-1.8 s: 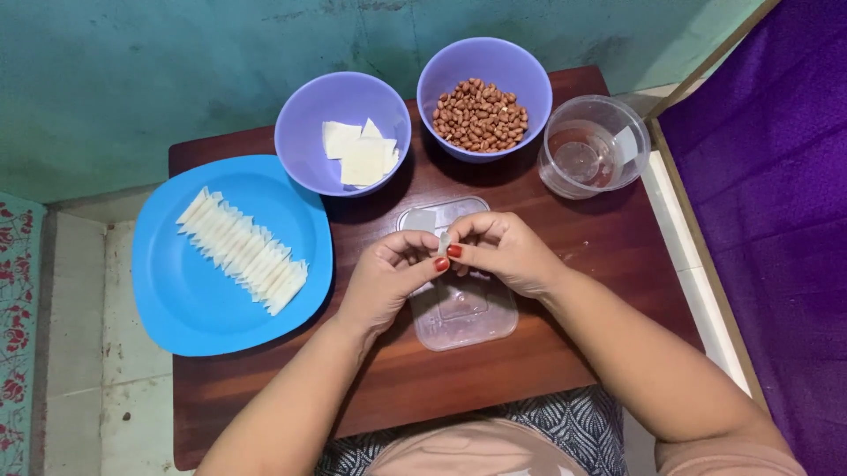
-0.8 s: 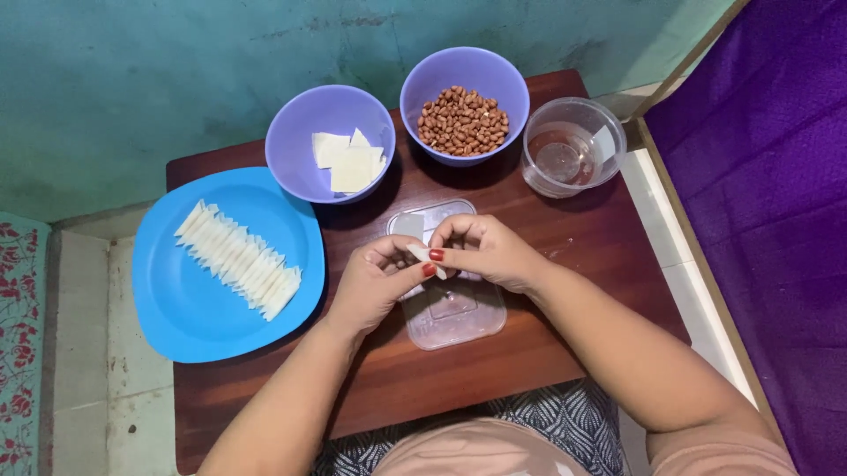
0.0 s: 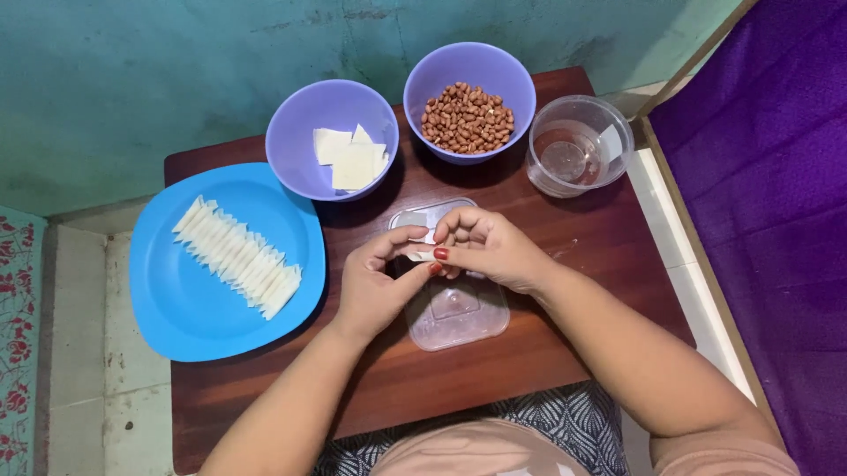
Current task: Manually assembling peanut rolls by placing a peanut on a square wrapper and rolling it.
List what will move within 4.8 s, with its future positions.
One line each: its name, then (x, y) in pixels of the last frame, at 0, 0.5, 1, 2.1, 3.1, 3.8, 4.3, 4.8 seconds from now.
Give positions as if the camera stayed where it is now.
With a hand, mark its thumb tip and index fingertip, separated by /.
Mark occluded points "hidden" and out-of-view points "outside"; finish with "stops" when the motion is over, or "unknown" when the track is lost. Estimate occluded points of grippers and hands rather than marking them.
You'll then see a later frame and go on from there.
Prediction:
small white rolled wrapper: (423, 255) (424, 261) (433, 258) (424, 264) (419, 246) (237, 287) hidden hidden
left hand: (442, 271)/(428, 231) (442, 269)/(429, 232) (441, 270)/(429, 237) (430, 265)/(435, 243) (436, 258)/(429, 247) (234, 302)/(242, 294) (259, 295)/(260, 297) (267, 295)/(268, 295)

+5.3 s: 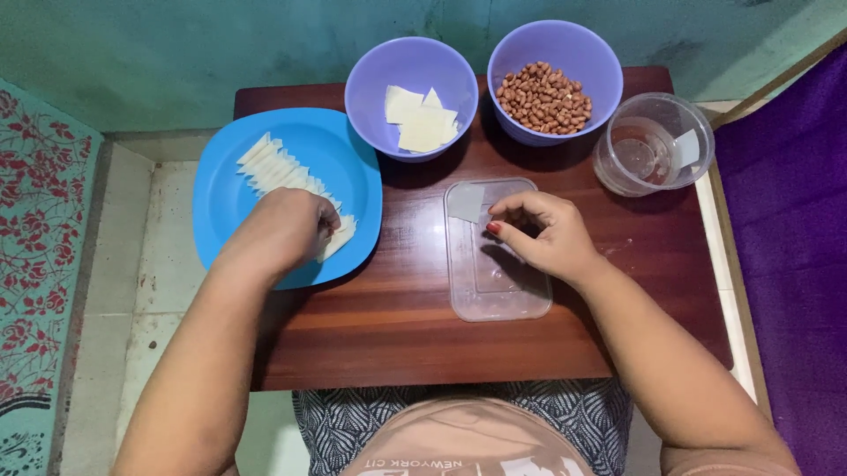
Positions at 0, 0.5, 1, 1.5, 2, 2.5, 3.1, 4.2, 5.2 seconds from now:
thin square white wrapper: (464, 202) (464, 202) (466, 203) (475, 221) (481, 234) (484, 245) stops
left hand: (324, 234)/(329, 233) (317, 229)/(323, 228) (315, 221)/(323, 215) (466, 261)/(447, 252) (472, 262)/(450, 238) (469, 270)/(456, 231) (470, 264)/(458, 230) (470, 263)/(472, 247) (489, 268)/(484, 256)
right hand: (491, 227)/(493, 212) (489, 227)/(490, 218) (507, 212)/(483, 208) (510, 230)/(498, 245) (513, 236)/(496, 238) (512, 253)/(491, 247) (568, 169)/(549, 156) (518, 216)/(517, 210) (502, 257)/(497, 257)

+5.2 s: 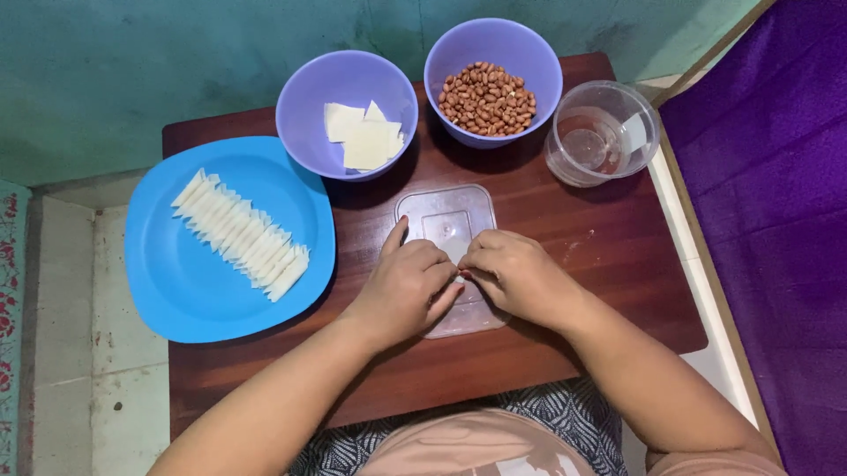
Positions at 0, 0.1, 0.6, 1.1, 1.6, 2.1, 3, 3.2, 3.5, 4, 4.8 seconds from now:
right hand: (471, 270)/(466, 272) (473, 271)/(466, 271) (467, 275)/(467, 270) (469, 266)/(469, 267) (466, 272)/(466, 267) (468, 268)/(469, 267) (483, 254)/(462, 251) (484, 254)/(461, 249) (483, 257)/(467, 261) (491, 255)/(466, 259) (472, 276)/(472, 267)

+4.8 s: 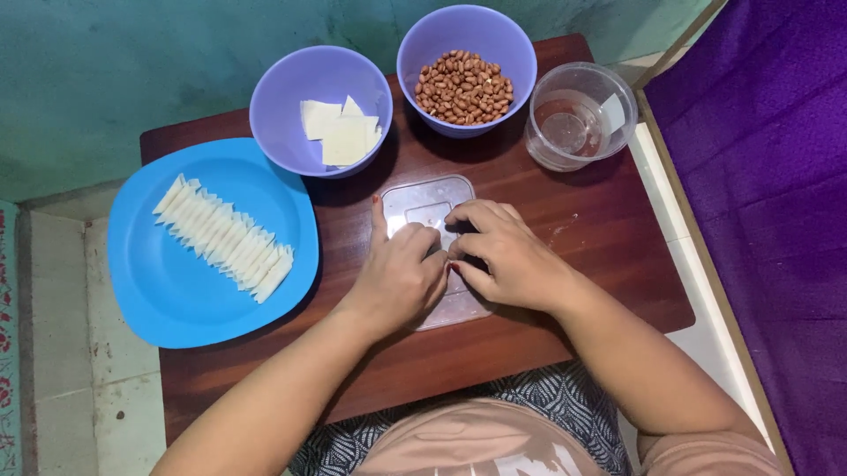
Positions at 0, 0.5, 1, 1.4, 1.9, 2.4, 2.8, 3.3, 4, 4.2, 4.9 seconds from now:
thin square white wrapper: (447, 243) (446, 243) (447, 248) (449, 253) (445, 243) (443, 240) (445, 239) (448, 239) (442, 238) (428, 228) (418, 220)
left hand: (446, 262)/(441, 255) (448, 263)/(443, 258) (444, 261)/(441, 255) (443, 257)/(440, 252) (441, 256)/(438, 252) (442, 250)/(438, 247) (443, 251)/(440, 247) (447, 253)/(441, 247) (435, 250)/(428, 245) (417, 218)/(416, 221) (413, 217)/(415, 222)
right hand: (458, 267)/(457, 258) (456, 265)/(455, 253) (455, 265)/(451, 253) (456, 267)/(451, 247) (453, 259)/(458, 251) (452, 256)/(454, 247) (454, 256)/(455, 245) (457, 253)/(456, 245) (470, 234)/(461, 213) (450, 201)/(448, 166) (435, 219)/(428, 201)

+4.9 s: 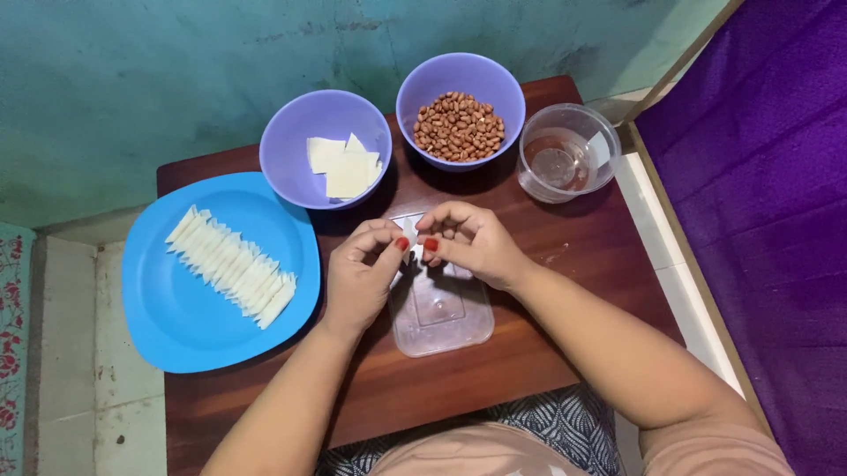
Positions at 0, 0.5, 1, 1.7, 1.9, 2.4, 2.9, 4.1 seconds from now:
thin square white wrapper: (412, 243) (419, 250) (421, 254) (427, 255) (428, 256) (423, 251) (430, 245) (405, 260)
left hand: (406, 240)/(408, 245) (415, 245)/(418, 248) (418, 254)/(425, 259) (434, 275)/(435, 258) (431, 272)/(434, 263) (420, 258)/(424, 252) (418, 253)/(421, 246) (395, 271)/(393, 272)
right hand: (426, 243)/(421, 226) (422, 245)/(422, 238) (419, 257)/(412, 244) (422, 268)/(421, 249) (427, 270)/(426, 250) (421, 261)/(421, 247) (426, 257)/(423, 241) (422, 263)/(415, 245)

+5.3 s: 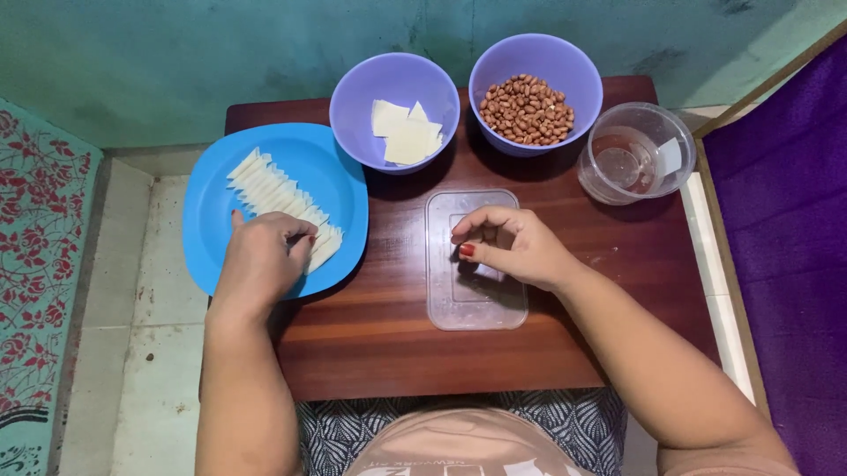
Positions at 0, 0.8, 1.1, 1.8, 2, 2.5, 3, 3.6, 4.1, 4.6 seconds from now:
small stack of square cream wrappers: (412, 141) (412, 141) (412, 141) (412, 141) (412, 141) (422, 151) (419, 154) (467, 218) (467, 198) (470, 203)
left hand: (308, 242)/(315, 234) (302, 242)/(315, 236) (302, 242)/(313, 234) (319, 202)/(328, 194) (375, 162)/(382, 151) (402, 157)/(409, 136) (411, 149)/(417, 153) (456, 224)/(460, 211) (460, 228)/(461, 199) (475, 232)/(474, 206)
right hand: (467, 250)/(459, 232) (463, 254)/(456, 236) (462, 254)/(455, 237) (460, 254)/(455, 239) (464, 256)/(459, 245) (466, 257)/(465, 246) (475, 244)/(471, 235) (487, 215)/(487, 195) (475, 223)/(478, 206) (477, 225)/(477, 213)

